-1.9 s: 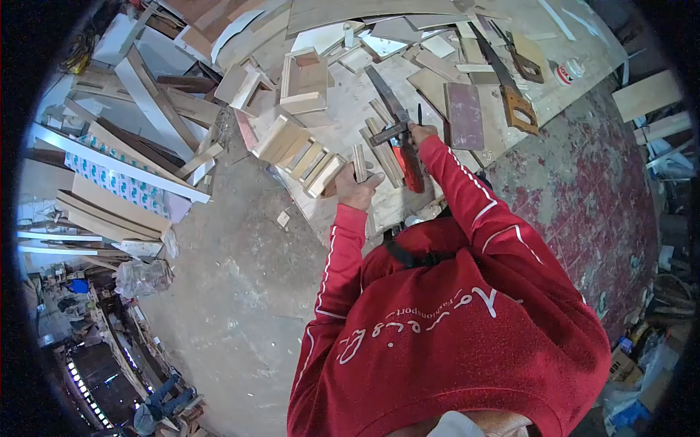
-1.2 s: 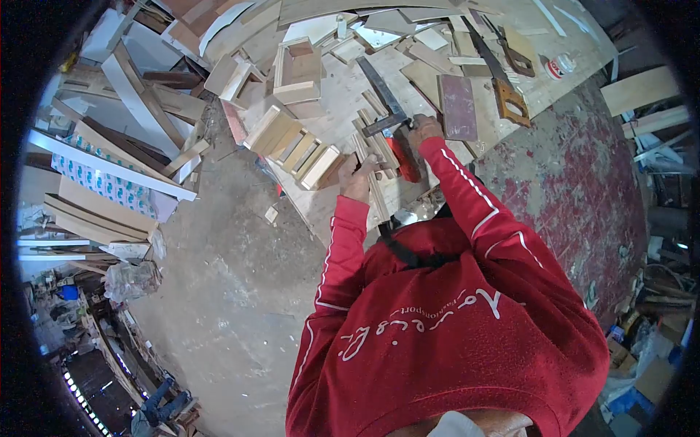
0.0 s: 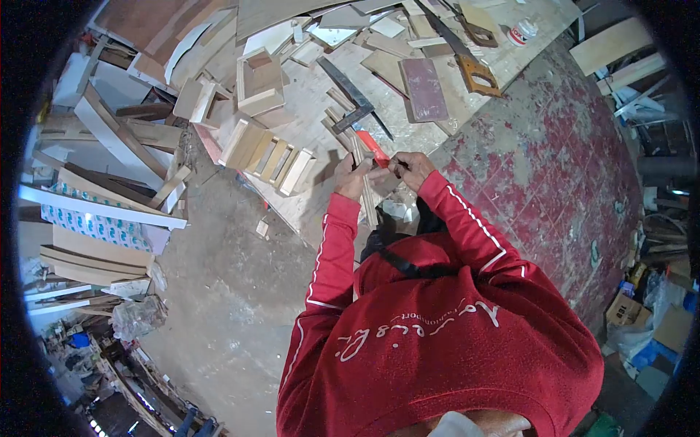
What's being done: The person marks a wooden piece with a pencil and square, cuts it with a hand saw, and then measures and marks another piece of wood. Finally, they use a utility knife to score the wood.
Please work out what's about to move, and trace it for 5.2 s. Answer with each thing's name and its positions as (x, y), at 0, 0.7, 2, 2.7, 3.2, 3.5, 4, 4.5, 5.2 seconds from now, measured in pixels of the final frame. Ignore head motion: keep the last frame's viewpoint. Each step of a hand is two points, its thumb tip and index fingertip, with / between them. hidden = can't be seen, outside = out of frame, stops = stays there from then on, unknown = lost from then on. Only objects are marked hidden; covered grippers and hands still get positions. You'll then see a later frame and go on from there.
bundle of thin wooden strips: (364, 180) (409, 140) (393, 146) (388, 148) (413, 103) (424, 104) (426, 104) (419, 106) (419, 107)
hand saw with orange wooden handle: (462, 51) (462, 51) (462, 51) (462, 51) (458, 51) (453, 54) (490, 97) (482, 147) (479, 149)
purple sanding block: (423, 90) (424, 88) (373, 72) (327, 34) (337, 41) stops
left hand: (368, 161)/(370, 153) (409, 118)/(407, 120) (405, 151)/(392, 142) (394, 152)/(391, 152) (425, 99)/(422, 89) (439, 104)/(439, 93) (441, 107)/(441, 94) (441, 110)/(444, 99) (436, 108)/(437, 93)
right hand: (394, 168)/(395, 169) (431, 116)/(430, 120) (388, 96)/(394, 70) (343, 48)/(347, 28) (472, 96)/(477, 81) (472, 98)/(472, 82) (516, 135)/(519, 138) (508, 190)/(510, 196) (502, 191)/(505, 178)

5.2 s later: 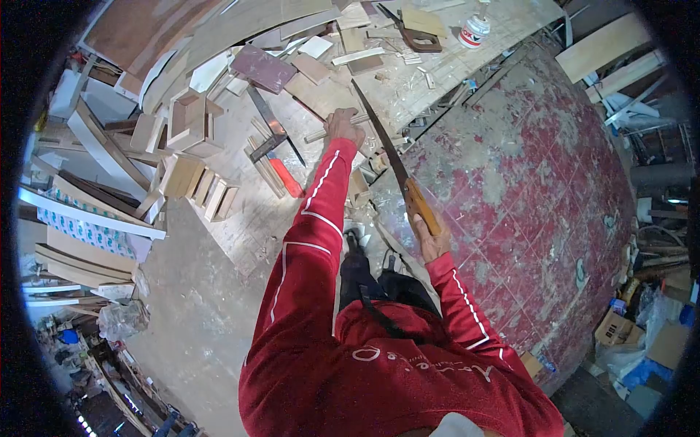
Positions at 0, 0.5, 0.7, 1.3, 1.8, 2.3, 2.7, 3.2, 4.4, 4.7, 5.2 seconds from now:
bundle of thin wooden strips: (336, 128) (340, 124) (342, 124) (346, 124) (343, 127) (347, 131) (345, 131) (353, 121) (339, 116) (338, 120) (332, 122)
hand saw with orange wooden handle: (399, 169) (396, 170) (395, 171) (398, 173) (399, 174) (400, 182) (402, 183) (412, 176) (409, 172) (404, 174) (400, 173)
left hand: (355, 127)/(356, 111) (331, 130)/(329, 111) (337, 134)/(335, 117) (334, 133)/(338, 122) (333, 138)/(330, 124) (336, 137)/(333, 128) (338, 133)/(333, 128) (344, 133)/(343, 119) (354, 116)/(359, 105) (357, 119)/(360, 107) (361, 107)/(361, 107)
right hand: (418, 218)/(425, 201) (409, 222)/(416, 208) (406, 224)/(415, 208) (412, 224)/(420, 207) (415, 226)/(424, 209) (420, 236)/(427, 220) (421, 234)/(428, 219) (430, 229)/(437, 216) (428, 227)/(434, 215) (424, 225)/(431, 212) (418, 228)/(427, 210)

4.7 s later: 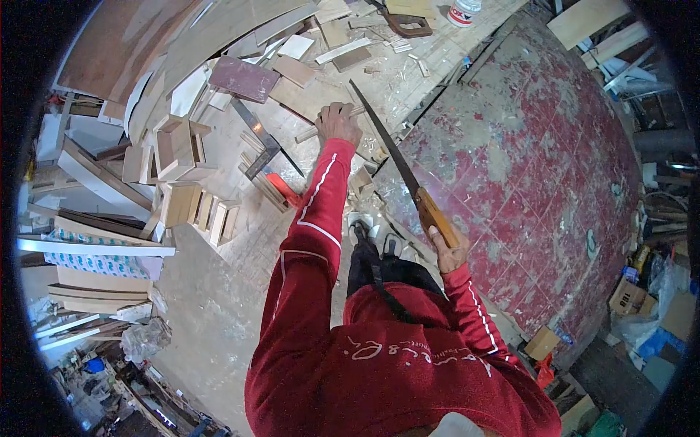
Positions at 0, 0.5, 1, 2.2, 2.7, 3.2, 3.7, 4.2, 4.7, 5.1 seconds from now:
hand saw with orange wooden handle: (407, 175) (403, 174) (403, 179) (402, 175) (398, 169) (390, 156) (389, 154) (395, 162) (394, 162) (398, 169)
left hand: (350, 120)/(353, 107) (353, 107)/(353, 106) stops
right hand: (433, 229)/(439, 214) (427, 232)/(435, 212) (426, 239)/(434, 218) (425, 231)/(434, 209) (422, 227)/(430, 204) (416, 215)/(422, 196) (415, 213)/(422, 190) (419, 217)/(428, 196) (417, 219)/(424, 198) (420, 225)/(429, 203)

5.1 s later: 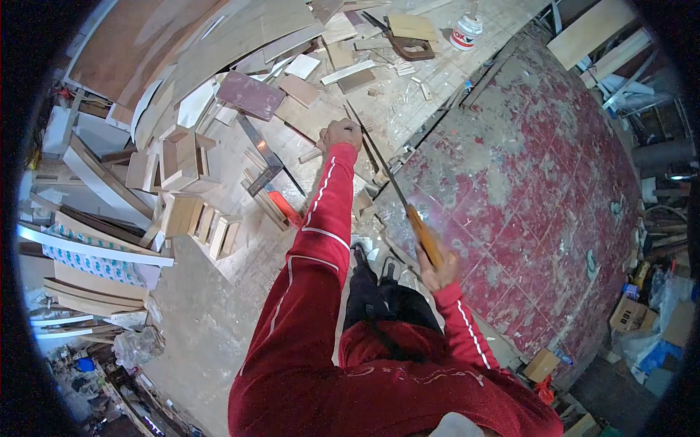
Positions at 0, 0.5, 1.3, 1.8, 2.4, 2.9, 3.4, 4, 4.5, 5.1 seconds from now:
hand saw with orange wooden handle: (398, 191) (393, 181) (395, 184) (400, 198) (395, 190) (385, 176) (387, 178) (401, 206) stops
left hand: (355, 128)/(356, 129) (354, 127)/(355, 127) (356, 128)/(355, 125) (356, 129)/(355, 129) (354, 128)/(356, 128) (356, 139)/(354, 128) (359, 142)/(359, 131) (359, 145)/(359, 130) (363, 132)/(359, 129) unknown
right hand: (419, 246)/(428, 225) (416, 243)/(424, 222) (417, 243)/(425, 224) (424, 254)/(428, 234) (416, 245)/(423, 225) (402, 232)/(411, 212) (406, 238)/(415, 215) (420, 266)/(429, 245) (425, 267)/(433, 246) (420, 263)/(429, 242)

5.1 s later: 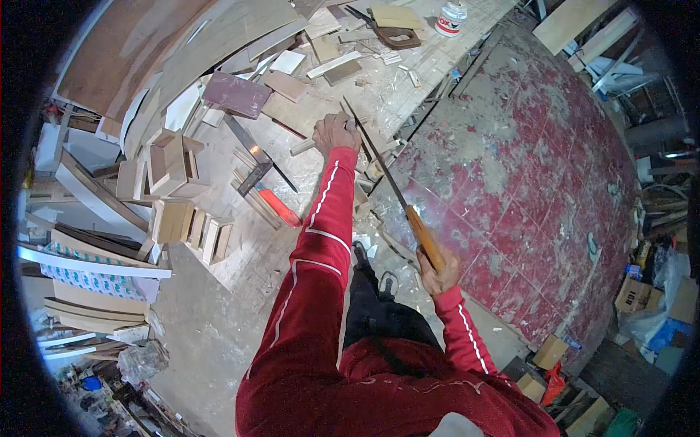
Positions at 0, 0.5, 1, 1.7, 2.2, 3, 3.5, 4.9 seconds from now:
hand saw with orange wooden handle: (397, 191) (392, 184) (383, 172) (387, 179) (396, 193) (394, 195) (398, 200) (389, 177)
right hand: (421, 253)/(429, 229) (416, 241)/(423, 219) (408, 232)/(414, 205) (415, 243)/(421, 217) (421, 255)/(425, 228) (420, 257)/(426, 231) (423, 265)/(429, 242) (419, 242)/(420, 216)

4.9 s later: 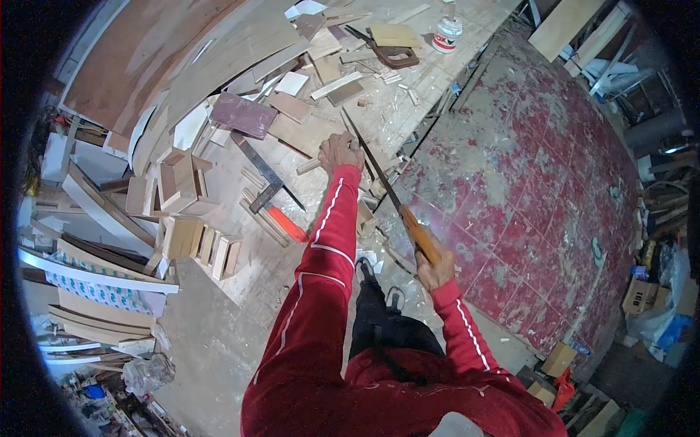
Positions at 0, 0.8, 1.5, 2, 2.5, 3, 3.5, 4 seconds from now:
hand saw with orange wooden handle: (393, 194) (398, 210) (389, 187) (398, 211) (386, 184) (396, 212) (387, 187) (390, 196)
right hand: (423, 256)/(423, 231) (426, 270)/(427, 246) (413, 247)/(418, 221) (419, 268)/(423, 239) (414, 247)/(416, 218) (415, 269)/(417, 242) (411, 247)/(413, 220) (411, 253)/(416, 227)

